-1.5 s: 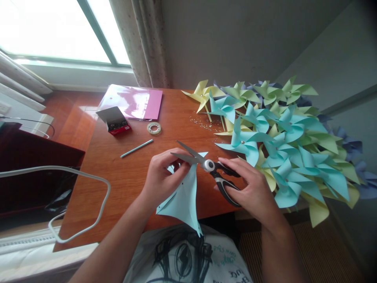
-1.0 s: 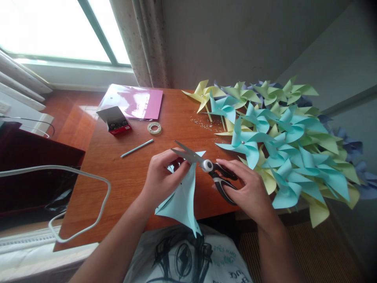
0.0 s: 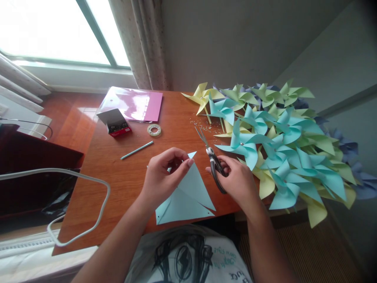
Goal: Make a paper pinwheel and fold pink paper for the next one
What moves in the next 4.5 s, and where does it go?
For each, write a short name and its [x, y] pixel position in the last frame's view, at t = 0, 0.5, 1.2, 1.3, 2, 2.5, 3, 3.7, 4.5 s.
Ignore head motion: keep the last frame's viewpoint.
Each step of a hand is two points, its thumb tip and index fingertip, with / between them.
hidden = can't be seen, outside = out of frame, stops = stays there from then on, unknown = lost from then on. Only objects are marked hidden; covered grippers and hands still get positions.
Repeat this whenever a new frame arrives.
light blue paper square with diagonal cuts: [183, 189] [182, 189] [182, 187] [182, 187] [183, 186] [184, 185] [185, 186] [191, 178] [200, 171]
left hand: [194, 161]/[188, 165] [193, 159]/[187, 164] [193, 159]/[188, 162] [193, 159]/[188, 162] [194, 160]/[188, 162] [194, 162]/[193, 159] [193, 161]/[191, 162] [182, 152]/[182, 152] [180, 150]/[182, 144]
right hand: [209, 168]/[215, 161] [213, 165]/[219, 161] [214, 170]/[219, 158] [214, 170]/[219, 158] [207, 164]/[204, 157] [200, 163]/[195, 154] [199, 165]/[193, 158] [209, 158]/[206, 153] [229, 159]/[229, 155]

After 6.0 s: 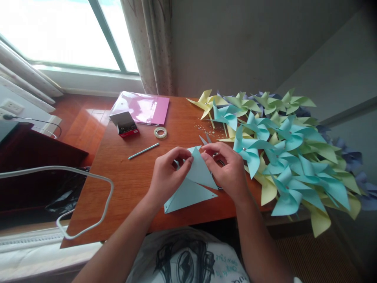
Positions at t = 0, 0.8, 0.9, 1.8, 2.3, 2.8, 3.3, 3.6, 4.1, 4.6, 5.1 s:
left hand: [193, 160]/[192, 161] [198, 162]/[197, 164] [198, 163]/[198, 164] [198, 160]/[196, 163] [198, 159]/[196, 163] [200, 162]/[196, 163] [200, 163]/[197, 163] [201, 164]/[198, 165] [198, 165]/[197, 166] [196, 162]/[195, 164] [195, 162]/[195, 163]
right hand: [204, 154]/[200, 152] [202, 163]/[198, 165] [203, 163]/[198, 163] [202, 162]/[200, 161] [201, 162]/[200, 163] [200, 162]/[199, 163] [201, 163]/[200, 164] stops

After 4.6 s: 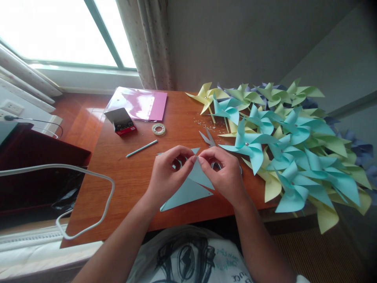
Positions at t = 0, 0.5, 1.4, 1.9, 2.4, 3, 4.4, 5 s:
right hand: [201, 158]/[199, 163] [201, 159]/[199, 163] [200, 160]/[197, 161] [200, 162]/[196, 160] [200, 166]/[191, 155] [200, 165]/[189, 154] [202, 163]/[193, 155] [203, 162]/[197, 157]

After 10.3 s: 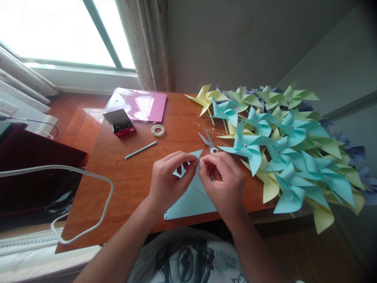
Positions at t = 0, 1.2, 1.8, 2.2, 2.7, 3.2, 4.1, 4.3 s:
right hand: [206, 162]/[200, 165] [206, 164]/[197, 163] [206, 164]/[197, 161] [206, 166]/[198, 162] [205, 162]/[200, 163] [205, 163]/[200, 165] [221, 173]/[221, 162] [220, 171]/[225, 158]

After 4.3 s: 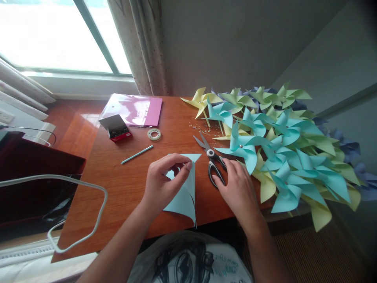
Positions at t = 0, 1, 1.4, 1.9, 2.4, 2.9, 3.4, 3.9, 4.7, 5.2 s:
black and white scissors: [211, 154] [207, 170] [210, 170] [210, 172] [210, 172] [209, 172] [215, 152] [206, 154] [206, 156] [208, 153]
left hand: [193, 164]/[192, 169] [192, 166]/[195, 167] [193, 168]/[199, 169] [192, 169]/[197, 169] [192, 169]/[197, 170] [193, 168]/[198, 172] [195, 166]/[193, 167] [194, 165]/[190, 167] [191, 162]/[186, 164] [192, 164]/[188, 164]
right hand: [217, 173]/[221, 159] [210, 188]/[211, 164] [213, 186]/[214, 163] [214, 188]/[215, 164] [215, 188]/[215, 163] [214, 187]/[214, 166] [222, 162]/[209, 163] [205, 165]/[213, 162] [213, 172]/[216, 164] [212, 171]/[217, 160]

